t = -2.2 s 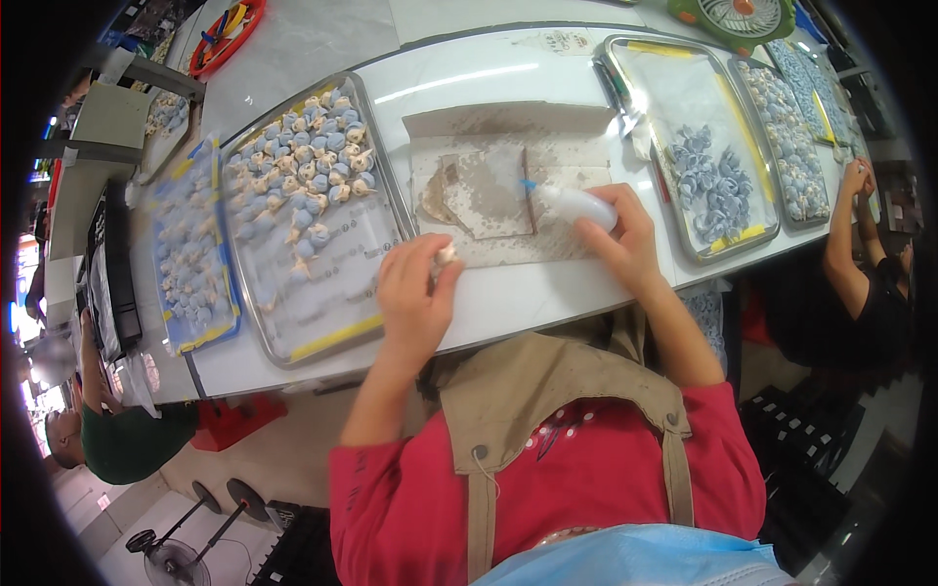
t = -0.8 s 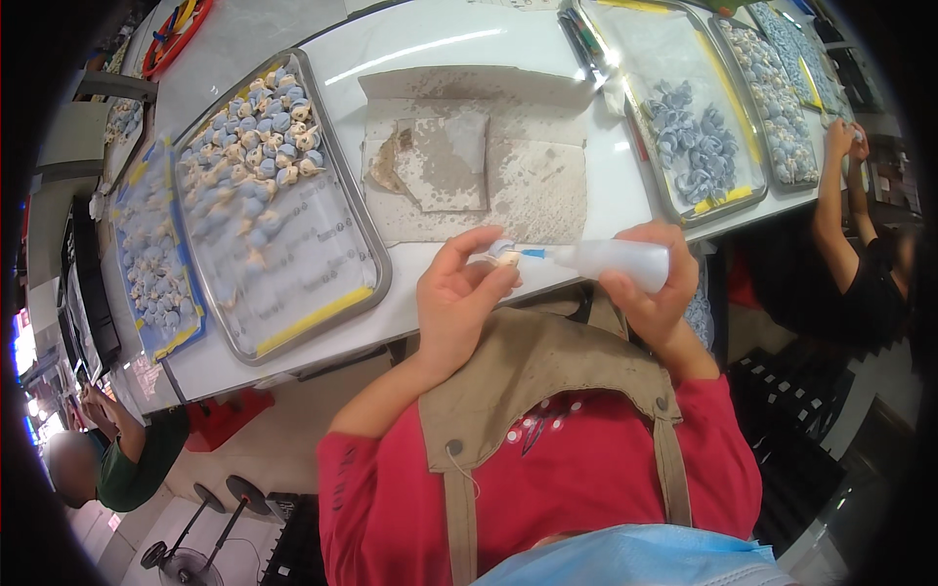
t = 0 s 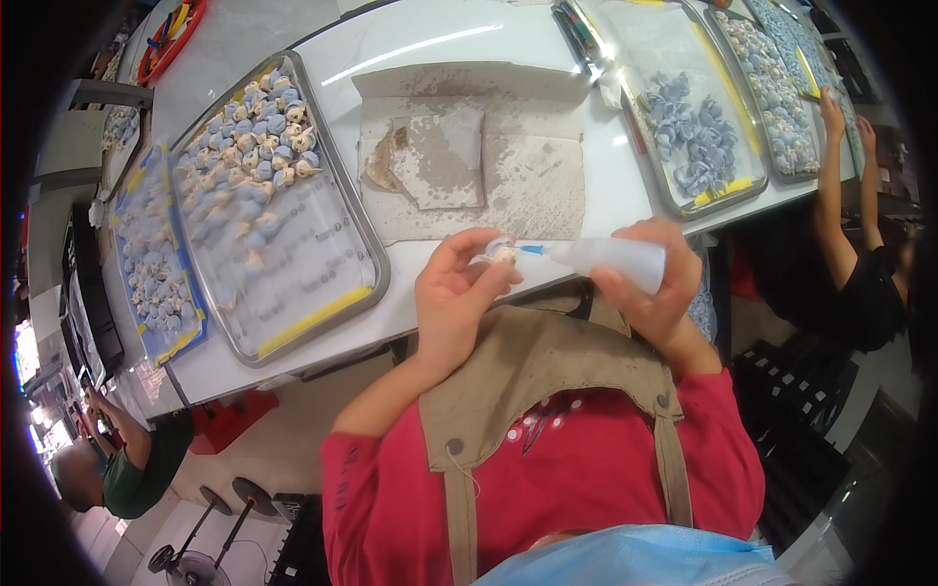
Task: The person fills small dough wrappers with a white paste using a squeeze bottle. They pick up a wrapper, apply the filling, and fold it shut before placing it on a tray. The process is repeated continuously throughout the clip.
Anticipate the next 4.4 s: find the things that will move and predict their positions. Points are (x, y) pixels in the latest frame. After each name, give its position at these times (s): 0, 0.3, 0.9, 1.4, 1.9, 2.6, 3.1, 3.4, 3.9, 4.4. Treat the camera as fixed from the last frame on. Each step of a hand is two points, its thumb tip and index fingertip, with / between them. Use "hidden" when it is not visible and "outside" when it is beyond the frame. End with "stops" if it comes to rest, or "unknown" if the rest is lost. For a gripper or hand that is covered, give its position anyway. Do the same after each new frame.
white squeeze bottle with blue nozzle: (616, 261) (614, 259) (586, 174) (547, 127) stops
small blue and cream figurine head: (501, 253) (501, 254) (512, 252) (540, 229) (529, 225) (522, 245) (531, 265) (530, 289) (496, 292) (347, 280)
small blue and cream figurine head: (267, 226) (267, 226) (267, 226) (267, 226) (267, 226) (267, 226) (267, 226) (267, 226) (267, 226) (247, 214)
small curved blue piece: hidden hidden hidden hidden (602, 154) (532, 239) (545, 262) (546, 287) (495, 296) hidden
left hand: (505, 270)/(492, 234) (505, 264)/(491, 233) (513, 263)/(504, 230) (551, 241)/(542, 210) (539, 247)/(526, 201) (535, 260)/(530, 218) (534, 278)/(538, 241) (541, 306)/(547, 267) (486, 307)/(484, 274) (283, 230)/(271, 212)
right hand: (594, 266)/(619, 240) (594, 264)/(621, 237) (581, 175)/(593, 162) (676, 83)/(674, 75) (616, 154)/(614, 136) (558, 260)/(559, 244) (558, 266)/(555, 226) (550, 307)/(525, 251) (512, 289)/(493, 252) (575, 100)/(581, 76)

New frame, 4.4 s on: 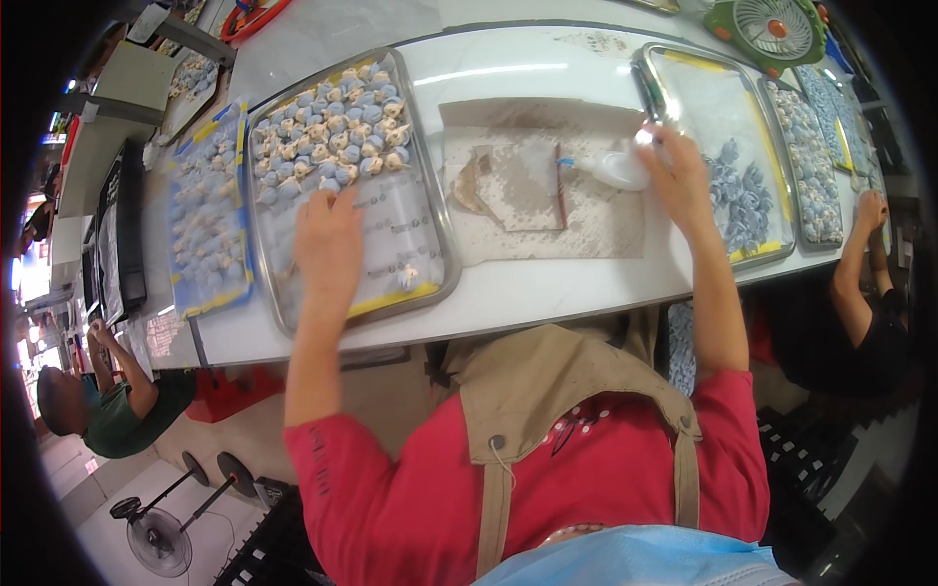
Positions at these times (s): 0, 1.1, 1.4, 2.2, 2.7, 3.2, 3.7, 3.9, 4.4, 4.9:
white squeeze bottle with blue nozzle: (616, 170) (665, 290) (656, 296) (663, 289) (651, 235) (626, 191) stops
small blue and cream figurine head: (330, 189) (564, 279) (560, 281) (566, 278) (556, 272) (571, 283) (581, 277) (582, 272) (575, 274) (583, 276)
small curved blue piece: hidden hidden hidden hidden hidden hidden (719, 149) (662, 228) (587, 285) (592, 272)
left hand: (358, 214)/(351, 194) (568, 294)/(563, 258) (568, 296)/(561, 260) (569, 292)/(560, 260) (553, 285)/(551, 256) (568, 295)/(568, 261) (581, 289)/(583, 258) (571, 274)/(578, 253) stops
right hand: (642, 153)/(649, 132) (647, 301)/(672, 279) (632, 307)/(665, 282) (640, 297)/(668, 278) (639, 239)/(650, 229) (738, 162)/(742, 162) (712, 158)/(716, 150) (652, 240)/(657, 206) (578, 295)/(592, 272) (595, 286)/(596, 256)

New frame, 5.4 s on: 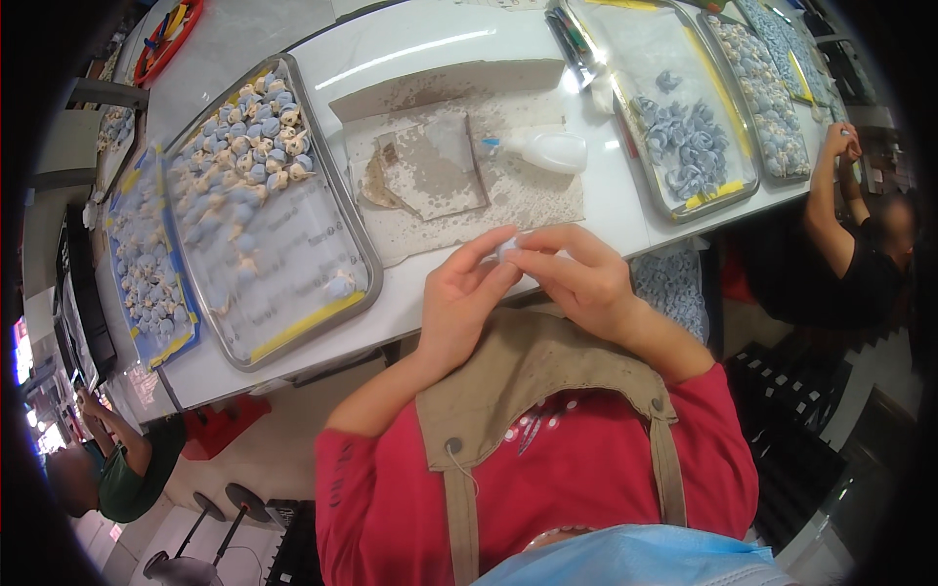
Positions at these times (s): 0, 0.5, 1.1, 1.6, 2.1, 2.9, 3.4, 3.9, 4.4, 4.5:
white squeeze bottle with blue nozzle: (550, 151) (550, 151) (550, 151) (550, 151) (550, 151) (602, 195) (613, 263) (596, 274) (609, 263) (608, 263)
small blue and cream figurine head: (507, 253) (510, 263) (519, 288) (503, 302) (312, 298) stops
small blue and cream figurine head: (245, 243) (245, 243) (245, 243) (245, 243) (247, 274) (506, 252) (501, 262) (493, 267) (499, 264) (500, 263)
small curved blue piece: (511, 249) (515, 259) (527, 285) (503, 303) hidden hidden hidden hidden hidden hidden
left hand: (508, 267)/(508, 229) (517, 281)/(511, 239) (520, 304)/(524, 264) (489, 325)/(487, 291) (279, 274)/(255, 264) (508, 263)/(509, 225) (505, 272)/(499, 237) stops
right hand: (534, 271)/(522, 251) (541, 278)/(537, 265) (533, 309)/(513, 253) (505, 328)/(478, 272) (573, 142)/(570, 124) (591, 205)/(602, 182) (593, 272)/(619, 240) (569, 285)/(602, 249) (585, 272)/(614, 242) (584, 271)/(612, 241)

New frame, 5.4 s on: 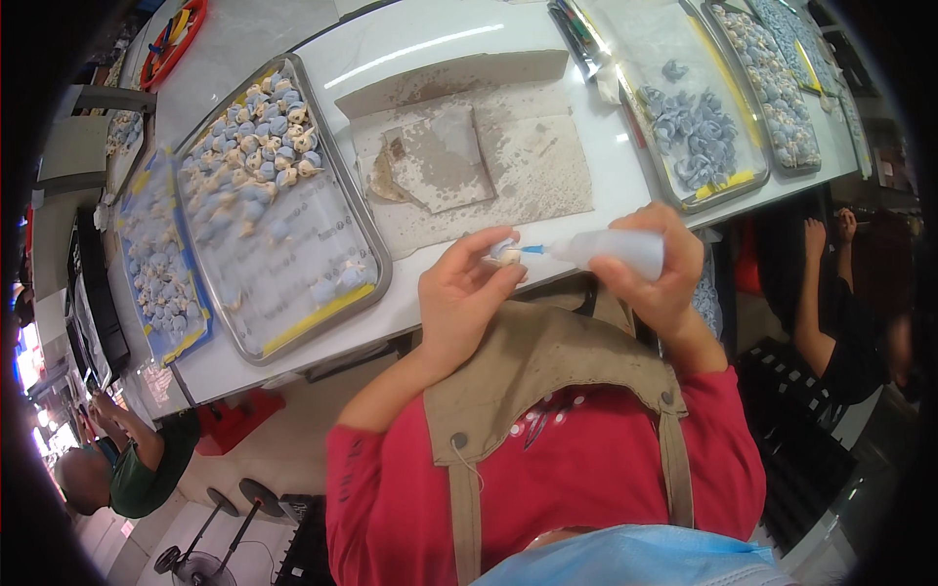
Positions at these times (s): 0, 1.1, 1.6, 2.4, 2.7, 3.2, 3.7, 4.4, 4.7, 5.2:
white squeeze bottle with blue nozzle: (616, 252) (540, 156) (540, 156) (540, 156) (540, 156) (540, 156) (540, 156) (533, 158) (547, 157) (631, 244)
small blue and cream figurine head: (506, 252) (535, 256) (517, 253) (523, 251) (529, 263) (548, 278) (355, 288) (304, 303) stops
small blue and cream figurine head: (277, 229) (277, 229) (277, 229) (277, 229) (277, 229) (277, 229) (277, 229) (276, 235) (471, 241) (509, 244)
small curved blue piece: hidden hidden (688, 62) (524, 251) (529, 265) (542, 282) (363, 285) hidden hidden hidden
left hand: (516, 272)/(506, 231) (529, 271)/(527, 231) (524, 266)/(518, 228) (529, 271)/(523, 229) (528, 285)/(531, 245) (538, 305)/(543, 265) (384, 299)/(359, 275) (284, 236)/(272, 224) (457, 251)/(453, 222) (517, 257)/(504, 217)
right hand: (594, 256)/(620, 227) (671, 74)/(665, 55) (675, 73)/(695, 63) (547, 266)/(556, 255) (550, 272)/(560, 263) (552, 296)/(528, 253) (522, 259)/(505, 214) (551, 178)/(564, 141) (557, 180)/(570, 151) (618, 253)/(635, 226)

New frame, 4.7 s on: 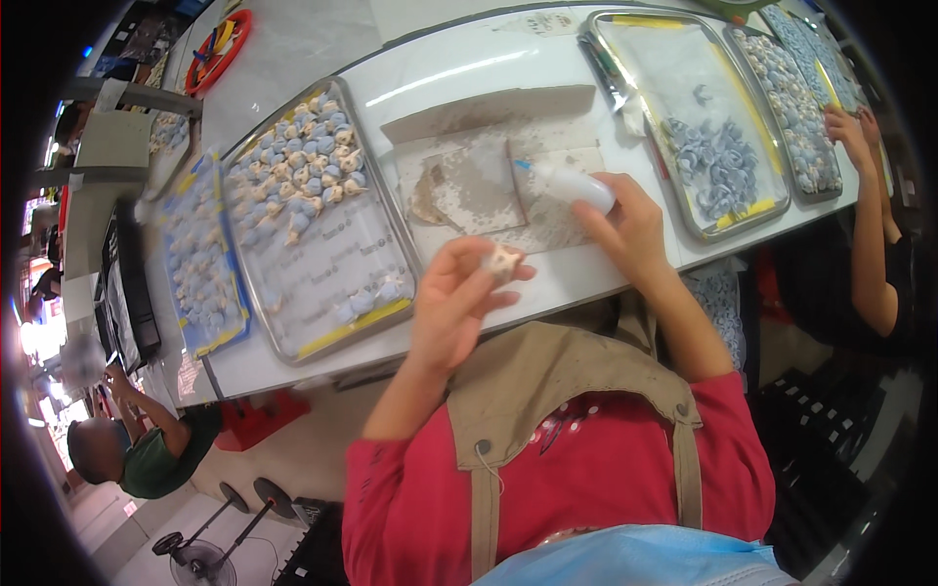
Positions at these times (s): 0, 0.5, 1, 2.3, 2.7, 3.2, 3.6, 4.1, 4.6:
white squeeze bottle with blue nozzle: (575, 188) (647, 272) (622, 288) (607, 204) (578, 168) stops
small blue and cream figurine head: (501, 264) (537, 268) (529, 277) (524, 274) (526, 277) (553, 273) (561, 278) (544, 275) (562, 297)
small curved blue piece: hidden hidden hidden hidden hidden (688, 114) (567, 278) (547, 273) (563, 298)
left hand: (489, 272)/(486, 245) (544, 281)/(533, 243) (540, 292)/(531, 256) (524, 287)/(518, 252) (526, 291)/(523, 254) (554, 289)/(550, 252) (560, 292)/(558, 246) (546, 293)/(546, 253) (554, 316)/(562, 275)
right hand: (583, 209)/(596, 182) (636, 280)/(653, 255) (603, 297)/(632, 270) (611, 200)/(616, 192) (668, 146)/(668, 130) (686, 125)/(682, 108) (582, 290)/(567, 266) (568, 292)/(569, 280) (567, 318)/(556, 257)

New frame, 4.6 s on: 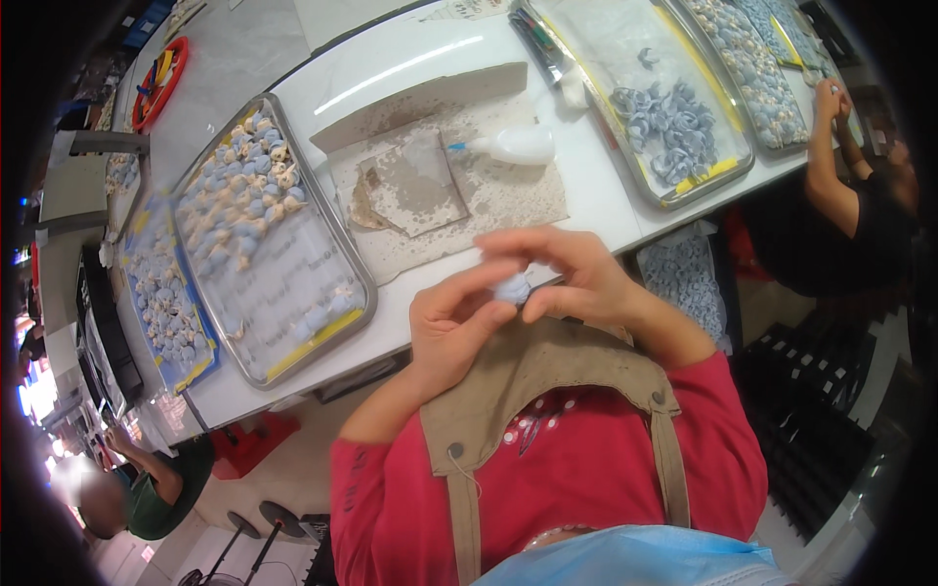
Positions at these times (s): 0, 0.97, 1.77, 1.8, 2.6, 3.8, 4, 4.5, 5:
white squeeze bottle with blue nozzle: (519, 145) (519, 145) (526, 160) (533, 161) (573, 276) (567, 250) (540, 193) (513, 176) (513, 176)
small blue and cream figurine head: (510, 289) (365, 308) hidden hidden (289, 295) stops
small blue and cream figurine head: (246, 245) (246, 245) (368, 279) (398, 277) (483, 268) (472, 265) (471, 278) (483, 284) (500, 255)
small curved blue piece: (513, 289) (379, 300) hidden hidden hidden hidden hidden hidden hidden
small curved blue piece: hidden hidden hidden hidden (635, 54) (635, 54) (635, 54) (649, 59) (552, 175)
left hand: (507, 309)/(509, 264) (389, 309)/(364, 288) (356, 299)/(351, 254) (375, 294)/(373, 248) (493, 284)/(482, 246) (477, 281)/(464, 245) (467, 296)/(459, 254) (473, 305)/(473, 262) (503, 279)/(493, 236)
right hand: (520, 309)/(499, 246) (464, 307)/(449, 236) (534, 178)/(549, 151) (536, 178)/(551, 154) (556, 290)/(590, 248) (566, 255)/(590, 223) (559, 187)/(568, 172) (660, 61)/(653, 48) (570, 179)/(563, 148)

